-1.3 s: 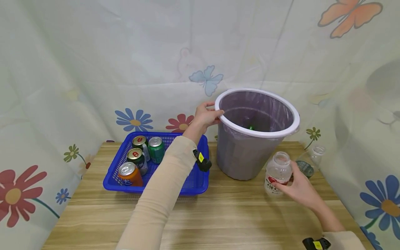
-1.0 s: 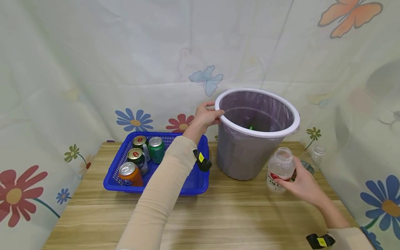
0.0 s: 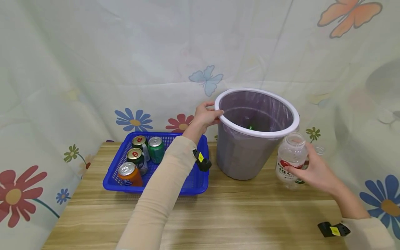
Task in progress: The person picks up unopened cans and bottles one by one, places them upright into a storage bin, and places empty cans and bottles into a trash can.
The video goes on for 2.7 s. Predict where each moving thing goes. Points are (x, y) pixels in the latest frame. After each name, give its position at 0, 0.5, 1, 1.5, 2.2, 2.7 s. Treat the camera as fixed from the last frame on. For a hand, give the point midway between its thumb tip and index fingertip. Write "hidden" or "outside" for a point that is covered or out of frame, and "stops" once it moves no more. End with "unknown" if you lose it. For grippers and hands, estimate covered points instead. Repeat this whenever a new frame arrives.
clear plastic bottle with red and white label: (291, 159) (297, 153) (302, 146) (310, 137) (313, 123) (307, 112)
right hand: (290, 153) (294, 148) (300, 142) (307, 133) (309, 119) (307, 110)

